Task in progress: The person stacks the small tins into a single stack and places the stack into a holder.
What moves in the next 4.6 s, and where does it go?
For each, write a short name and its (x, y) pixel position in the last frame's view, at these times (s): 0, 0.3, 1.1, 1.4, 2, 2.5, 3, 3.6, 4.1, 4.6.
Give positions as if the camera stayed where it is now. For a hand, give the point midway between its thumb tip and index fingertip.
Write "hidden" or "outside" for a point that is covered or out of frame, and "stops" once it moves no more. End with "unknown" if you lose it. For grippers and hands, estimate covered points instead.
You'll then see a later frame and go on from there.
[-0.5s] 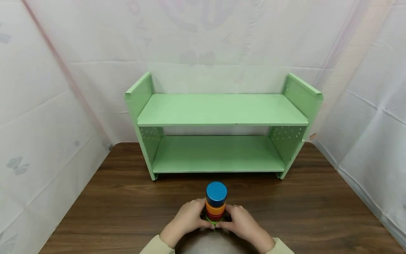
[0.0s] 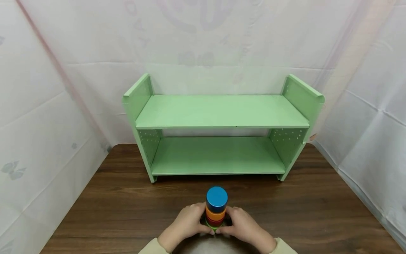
stack of small colorful tins: (216, 210) (216, 210) (216, 209) (216, 209) (218, 210) (221, 207) (222, 203) (221, 196) (219, 187) (221, 182)
left hand: (210, 223) (210, 223) (210, 224) (210, 224) (212, 225) (214, 225) (215, 221) (213, 216) (212, 207) (214, 202)
right hand: (210, 223) (209, 224) (208, 224) (208, 225) (210, 226) (213, 225) (214, 221) (214, 217) (213, 208) (214, 203)

